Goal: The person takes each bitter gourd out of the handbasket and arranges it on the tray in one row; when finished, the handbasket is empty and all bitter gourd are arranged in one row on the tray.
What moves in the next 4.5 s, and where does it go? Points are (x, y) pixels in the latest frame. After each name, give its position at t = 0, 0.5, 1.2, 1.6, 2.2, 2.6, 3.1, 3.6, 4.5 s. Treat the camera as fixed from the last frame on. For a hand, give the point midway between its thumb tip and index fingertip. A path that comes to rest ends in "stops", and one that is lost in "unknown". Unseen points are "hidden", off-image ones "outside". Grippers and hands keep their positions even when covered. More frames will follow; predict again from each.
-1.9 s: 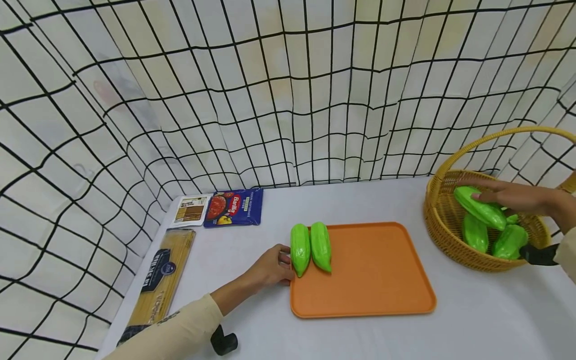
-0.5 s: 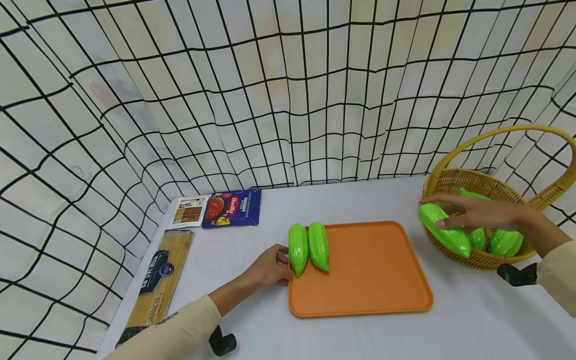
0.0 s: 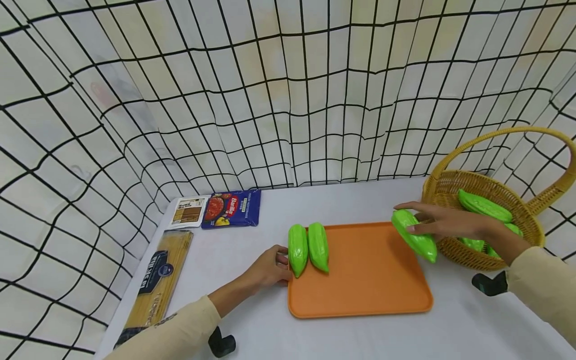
green bitter gourd: (415, 235) (390, 236) (370, 243) (362, 245) (353, 243) (346, 246) (339, 244) stops
right hand: (390, 218) (368, 220) (349, 227) (341, 229) (333, 229) (327, 230) (322, 228) stops

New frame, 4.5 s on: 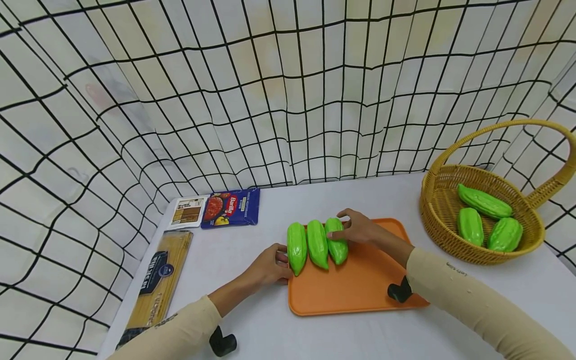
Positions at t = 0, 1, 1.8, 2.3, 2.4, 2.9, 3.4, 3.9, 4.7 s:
right hand: (322, 225) (335, 221) (381, 212) (417, 207) (424, 204) (440, 195) (448, 194) (441, 200) (441, 213)

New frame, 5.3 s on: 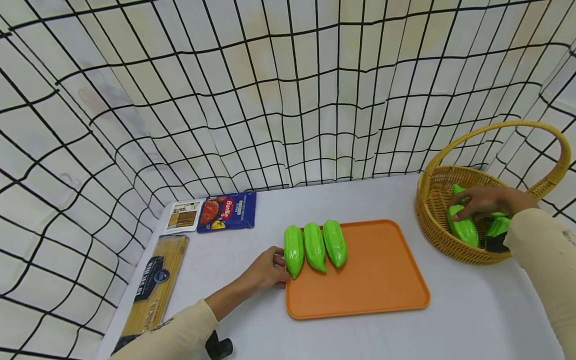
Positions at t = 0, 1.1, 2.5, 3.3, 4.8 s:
green bitter gourd: (464, 226) (465, 213) (442, 230) (406, 245) (370, 247)
right hand: (437, 212) (437, 192) (412, 211) (377, 227) (346, 227)

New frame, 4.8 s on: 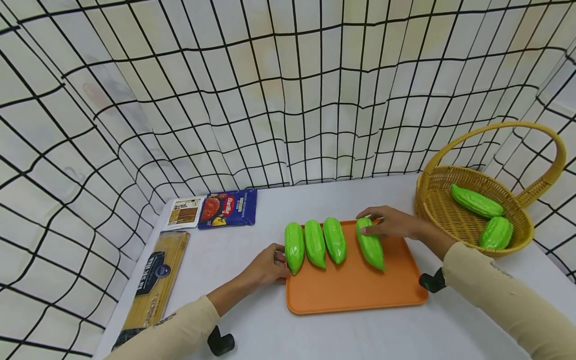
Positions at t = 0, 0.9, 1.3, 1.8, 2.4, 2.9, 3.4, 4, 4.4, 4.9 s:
green bitter gourd: (370, 243) (355, 241) stops
right hand: (346, 225) (335, 221) (333, 222) (332, 222) (337, 219) (353, 217) (377, 213) (424, 196) (440, 185) (442, 181)

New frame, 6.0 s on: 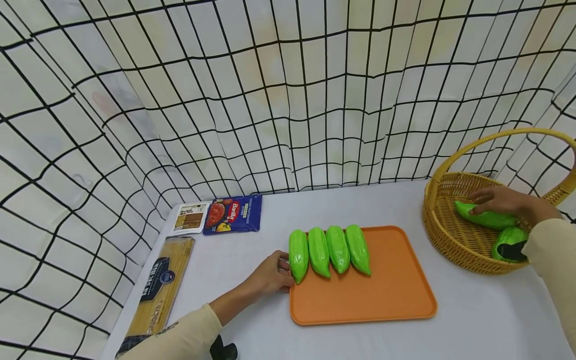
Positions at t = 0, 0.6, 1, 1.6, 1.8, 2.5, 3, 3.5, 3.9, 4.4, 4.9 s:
green bitter gourd: (485, 215) (474, 220) (474, 219) (474, 214) (474, 210) (475, 204) (474, 210) (476, 210) (472, 219) (460, 225) (442, 229)
right hand: (455, 205) (453, 213) (458, 216) (461, 214) (461, 209) (464, 198) (465, 206) (463, 200) (458, 206) (441, 204) (421, 209)

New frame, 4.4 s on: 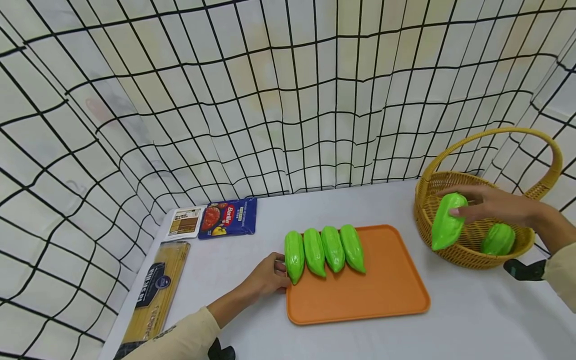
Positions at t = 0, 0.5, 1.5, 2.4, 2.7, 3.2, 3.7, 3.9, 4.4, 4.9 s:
green bitter gourd: (448, 221) (432, 226) (396, 232) (382, 241) (377, 243) (372, 246) stops
right hand: (431, 203) (412, 208) (374, 213) (361, 222) (356, 224) (351, 228) (350, 227) (351, 227) (364, 216) (409, 211)

